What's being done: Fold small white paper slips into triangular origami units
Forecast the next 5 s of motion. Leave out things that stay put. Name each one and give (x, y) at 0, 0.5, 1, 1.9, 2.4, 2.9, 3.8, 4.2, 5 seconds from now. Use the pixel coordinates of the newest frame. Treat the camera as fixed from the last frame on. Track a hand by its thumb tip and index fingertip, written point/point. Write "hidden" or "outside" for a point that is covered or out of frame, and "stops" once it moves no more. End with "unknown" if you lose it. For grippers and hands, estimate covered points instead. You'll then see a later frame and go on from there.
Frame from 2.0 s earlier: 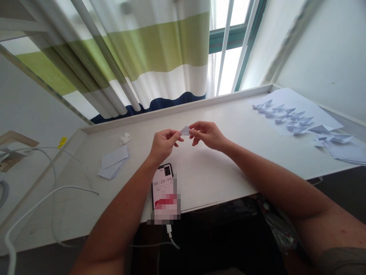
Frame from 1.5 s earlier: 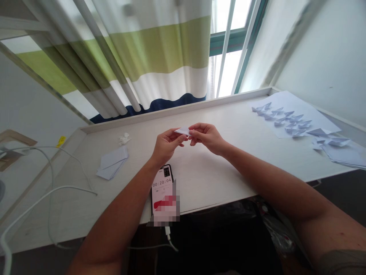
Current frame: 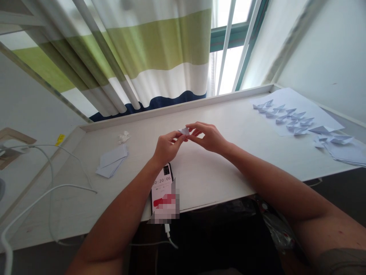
right hand: (185, 138)/(183, 131) (184, 139)/(184, 134) (184, 139)/(184, 134) (187, 137)/(187, 138) (186, 136)/(188, 138) (189, 136)/(188, 140) stops

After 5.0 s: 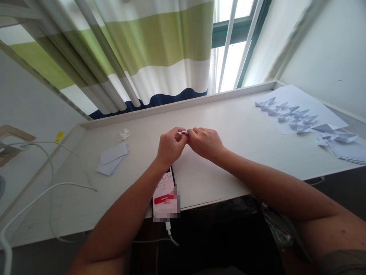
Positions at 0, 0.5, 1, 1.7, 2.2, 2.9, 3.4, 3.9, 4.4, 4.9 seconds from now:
left hand: (186, 134)/(188, 134) (186, 135)/(191, 131) (187, 129)/(189, 123) (190, 131)/(189, 121) (194, 131)/(189, 132) (187, 128)/(183, 126) (185, 129)/(183, 131) (188, 129)/(187, 130) (191, 132)/(191, 132) (191, 130)/(188, 134)
right hand: (189, 136)/(190, 139) (189, 135)/(190, 135) (189, 128)/(189, 129) (189, 127)/(185, 128) (186, 129)/(188, 132) (185, 132)/(188, 134) (185, 139)/(182, 132) (185, 136)/(185, 137) (185, 129)/(190, 133) (185, 130)/(187, 134)

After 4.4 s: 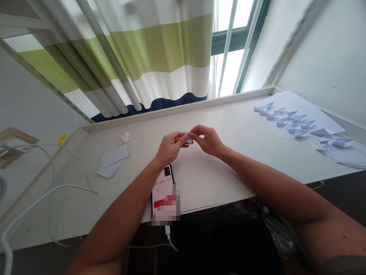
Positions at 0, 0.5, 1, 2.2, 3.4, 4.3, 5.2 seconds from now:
right hand: (185, 133)/(190, 137) (185, 134)/(187, 138) (187, 132)/(189, 137) (188, 136)/(187, 139) (187, 133)/(189, 133) (188, 131)/(187, 130) (185, 137)/(186, 133)

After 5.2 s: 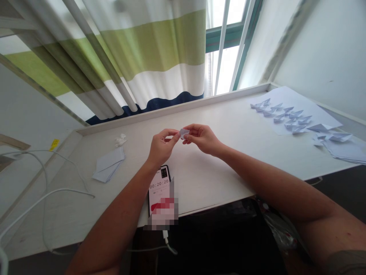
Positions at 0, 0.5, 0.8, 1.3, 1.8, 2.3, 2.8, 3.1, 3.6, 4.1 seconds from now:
left hand: (183, 133)/(181, 135) (183, 133)/(181, 135) (185, 133)/(181, 135) (183, 133)/(182, 134) (187, 136)/(180, 134) (183, 133)/(180, 130) (183, 134)/(181, 131) (184, 133)/(177, 128) (184, 133)/(177, 129) (186, 134)/(183, 135)
right hand: (180, 137)/(181, 133) (183, 129)/(182, 136) (182, 131)/(182, 138) (182, 138)/(180, 138) (182, 133)/(185, 134) (183, 135)/(180, 127) (181, 134)/(181, 128) (182, 133)/(182, 131) (180, 132)/(185, 138) (179, 135)/(187, 141)

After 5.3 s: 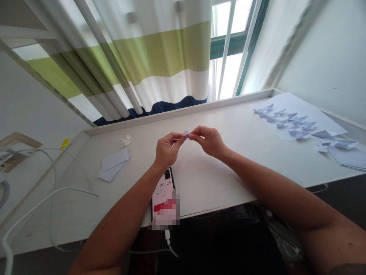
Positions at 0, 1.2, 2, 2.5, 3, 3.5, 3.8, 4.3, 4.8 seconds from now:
small folded white paper: (186, 134) (187, 140) (187, 140) (186, 138) (188, 141) (187, 142) (187, 141) (185, 137) (186, 143)
right hand: (185, 136)/(190, 139) (184, 144)/(185, 139) (184, 138)/(187, 141) (185, 137)/(189, 139) (187, 137)/(187, 140) (186, 142)/(185, 141) (186, 141)/(185, 140) stops

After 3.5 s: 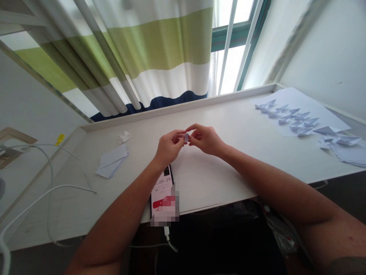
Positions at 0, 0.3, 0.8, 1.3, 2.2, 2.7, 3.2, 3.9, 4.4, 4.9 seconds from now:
small folded white paper: (186, 137) (186, 136) (185, 132) (185, 138) (188, 130) (185, 136) (185, 136) (188, 137) stops
left hand: (188, 137)/(189, 134) (188, 135)/(188, 133) (191, 135)/(183, 130) (189, 133)/(185, 137) (188, 137)/(186, 135) (186, 140)/(187, 139) (188, 139)/(182, 135) (192, 138)/(189, 140) (192, 140)/(188, 142) (192, 138)/(190, 137)
right hand: (185, 138)/(184, 136) (185, 137)/(184, 135) (184, 134)/(185, 131) (183, 136)/(186, 139) (190, 126)/(191, 126) (188, 140)/(188, 140) (189, 138)/(191, 138) (184, 139)/(187, 140) (184, 141)/(191, 143) (186, 133)/(188, 134)

